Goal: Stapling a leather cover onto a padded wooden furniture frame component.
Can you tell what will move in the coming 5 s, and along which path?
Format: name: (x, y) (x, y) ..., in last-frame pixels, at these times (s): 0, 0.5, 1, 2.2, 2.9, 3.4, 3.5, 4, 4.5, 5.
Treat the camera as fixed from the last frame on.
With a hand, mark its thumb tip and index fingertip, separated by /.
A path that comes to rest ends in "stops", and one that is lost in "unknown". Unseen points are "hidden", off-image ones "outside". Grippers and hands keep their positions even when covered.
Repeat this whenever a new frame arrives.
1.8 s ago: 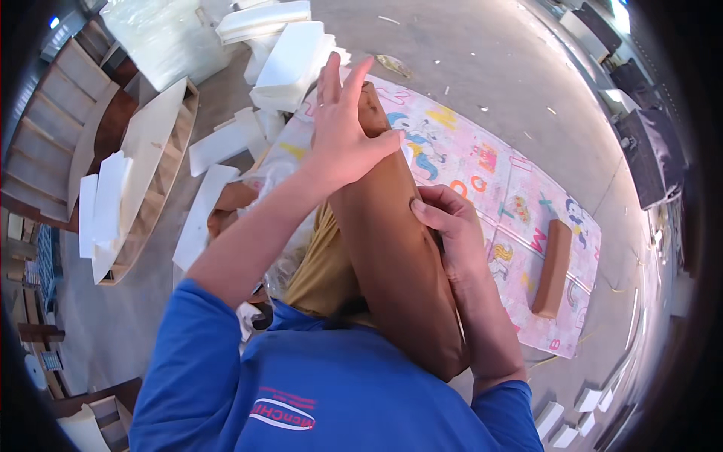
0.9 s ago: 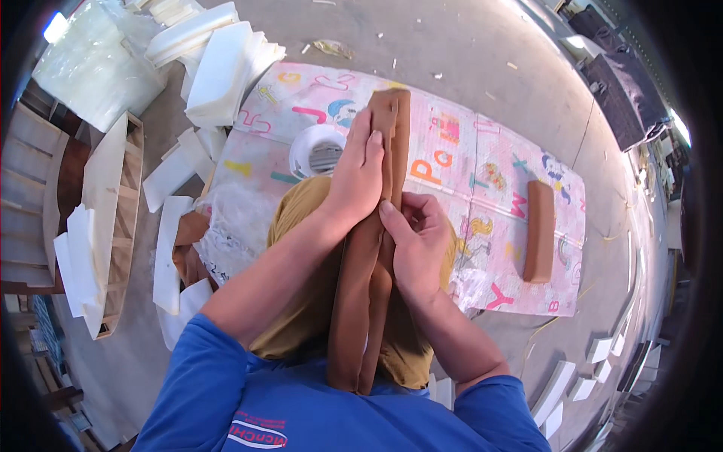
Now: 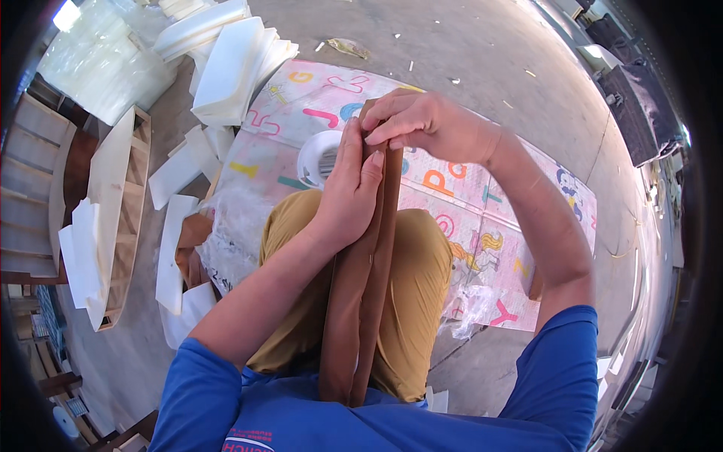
brown leather-covered padded panel: (365, 249) (367, 246) (366, 246) (365, 247) (323, 258) (347, 254) (349, 252) (358, 248) (355, 247) (361, 249)
gray pneumatic staple gun: hidden hidden hidden hidden (390, 372) (412, 371) (416, 371) (441, 369) (420, 120) (310, 124)
left hand: (376, 154)/(354, 120) (383, 160)/(367, 118) (391, 168)/(376, 121) (384, 161)/(380, 118) (367, 140)/(364, 108) (369, 154)/(370, 117) (368, 156)/(371, 119) (378, 164)/(376, 122) (371, 159)/(338, 113) (382, 162)/(348, 116)
right hand: (393, 146)/(373, 141) (398, 142)/(385, 139) (394, 141)/(405, 150) (395, 140)/(397, 142) (390, 377)/(399, 375) (364, 398)/(369, 397) (369, 392)/(374, 391) (439, 378)/(439, 375) (487, 163)/(476, 132) (463, 146)/(442, 125)

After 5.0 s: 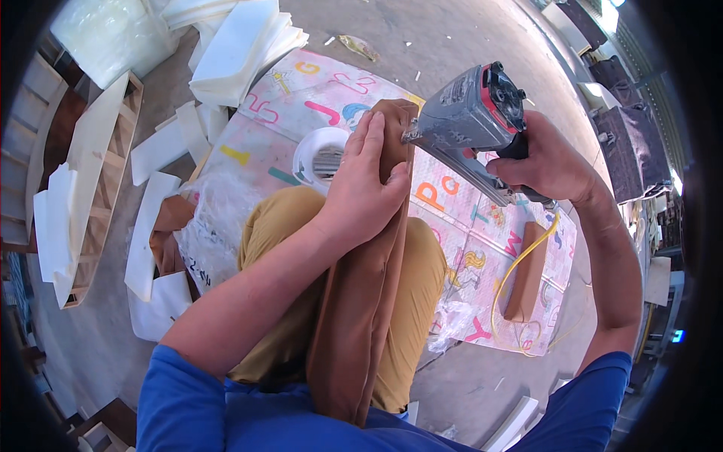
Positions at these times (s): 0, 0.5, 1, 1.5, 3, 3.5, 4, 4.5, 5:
brown leather-covered padded panel: (367, 258) (368, 255) (367, 255) hidden (374, 271) (370, 267) (372, 263) (373, 263) (369, 259)
gray pneumatic staple gun: (472, 124) (471, 128) (494, 126) (484, 156) (434, 347) stops
right hand: (493, 169)/(474, 144) (495, 170)/(475, 144) (506, 171)/(493, 148) (498, 200)/(482, 175) (407, 219)/(407, 226) (404, 208)/(408, 214) (407, 212)/(408, 220) (400, 203)/(394, 215) (400, 189)/(400, 199)

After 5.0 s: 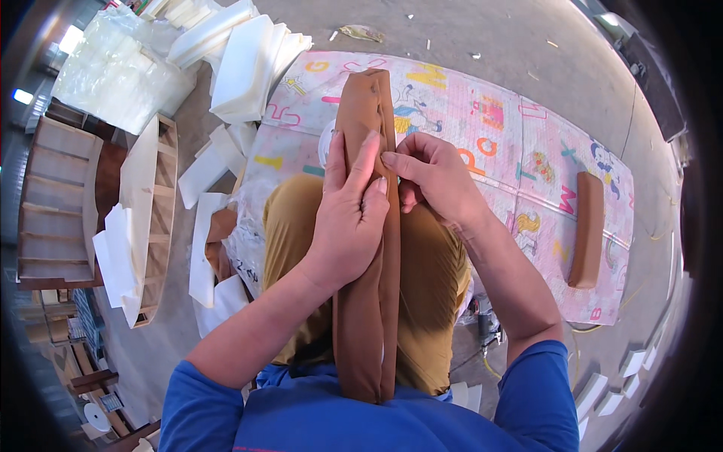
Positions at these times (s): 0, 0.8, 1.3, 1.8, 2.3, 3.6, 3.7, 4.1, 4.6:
brown leather-covered padded panel: (371, 232) (368, 237) (369, 245) (368, 244) (369, 243) (390, 231) (402, 236) (403, 236) (434, 245)
gray pneumatic staple gun: (486, 323) (488, 311) (535, 268) (432, 158) (398, 161) (489, 334) stops
left hand: (378, 189)/(372, 137) (385, 191)/(366, 134) (391, 193)/(360, 133) (391, 188)/(366, 130) (392, 188)/(366, 128) (500, 268)/(510, 258) (510, 270)/(520, 264) (330, 185)/(334, 154) (384, 246)/(384, 187)
right hand: (390, 156)/(396, 167) (471, 329)/(490, 319) (529, 274)/(533, 268) (491, 193)/(479, 164) (492, 187)/(475, 152) (499, 294)/(502, 287) (501, 279)/(497, 259) (439, 301)/(468, 258) (469, 307)/(483, 266)

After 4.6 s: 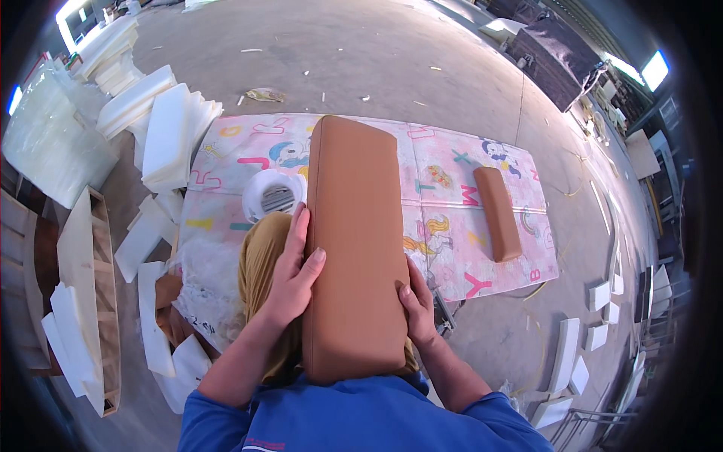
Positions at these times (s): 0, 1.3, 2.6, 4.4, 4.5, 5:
brown leather-covered padded panel: (356, 246) (426, 212) (285, 300) (318, 264) (313, 273) (318, 294)
left hand: (318, 250)/(308, 212) (431, 377)/(403, 267) (194, 311)/(249, 246) (184, 229)/(194, 226) (203, 247)/(210, 254) (242, 267)/(227, 273)
right hand: (401, 287)/(403, 257) (423, 281)/(394, 263) (433, 293)/(436, 210) (440, 217)/(428, 208) (420, 228)/(411, 232) (401, 260)/(409, 259)

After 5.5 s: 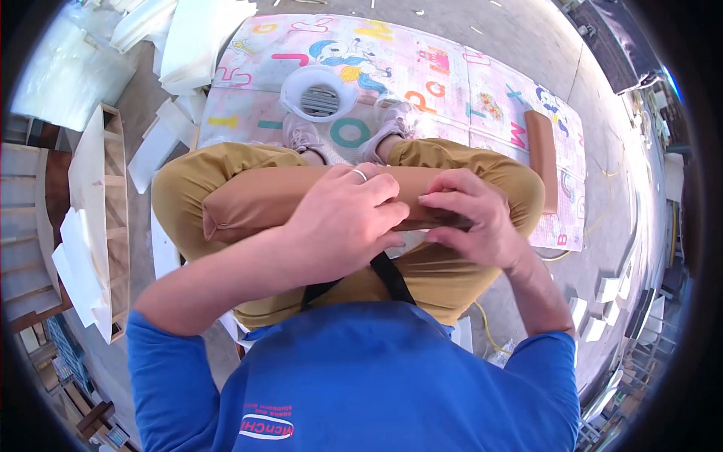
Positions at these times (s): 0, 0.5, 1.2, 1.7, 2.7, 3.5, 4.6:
brown leather-covered padded panel: (356, 200) (376, 203) (351, 200) (348, 187) (356, 190) (356, 192) (374, 199)
left hand: (388, 236)/(395, 211) (357, 223)/(366, 196) (323, 200)/(333, 181) (322, 208)/(335, 188) (337, 209)/(354, 191) (339, 197)/(351, 184) (334, 227)/(348, 221)
right hand: (434, 230)/(429, 197) (424, 224)/(425, 202) (373, 208)/(369, 188) (377, 211)/(369, 196) (389, 206)/(383, 198) (386, 199)/(379, 183) (429, 296)/(433, 287)

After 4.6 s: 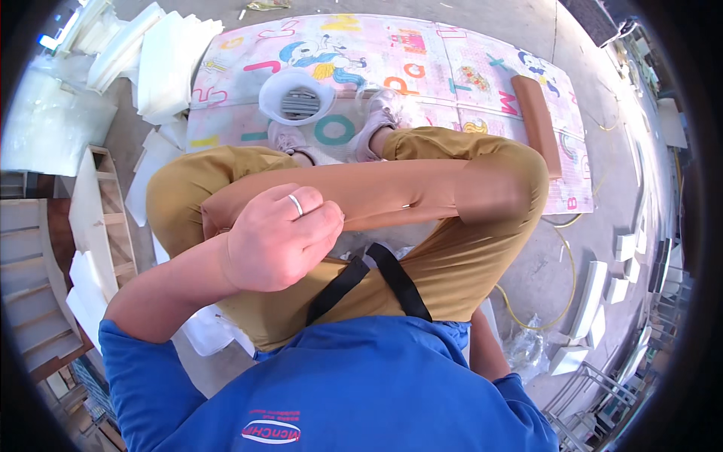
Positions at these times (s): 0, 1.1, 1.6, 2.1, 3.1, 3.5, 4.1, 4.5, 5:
brown leather-covered padded panel: (356, 194) (403, 192) (341, 203) (331, 207) (334, 207) (322, 211) (314, 214) (308, 214) (307, 213)
gray pneumatic staple gun: hidden hidden (564, 292) (418, 277) (407, 270) (406, 276) (359, 288) (353, 283) (366, 282)
left hand: (319, 230)/(331, 223) (297, 239)/(321, 219) (316, 243)/(323, 231) (333, 247)/(326, 241) (327, 227)/(335, 214) (302, 237)/(304, 221) (301, 243)/(310, 230) (294, 246)/(298, 235) (282, 246)/(284, 232)
right hand: (445, 284)/(448, 275) (450, 227)/(457, 218) (565, 292)/(563, 292) (408, 332)/(414, 281) (390, 315)/(394, 274) (389, 322)/(395, 288) (342, 331)/(353, 300) (341, 331)/(349, 288) (356, 325)/(369, 299)

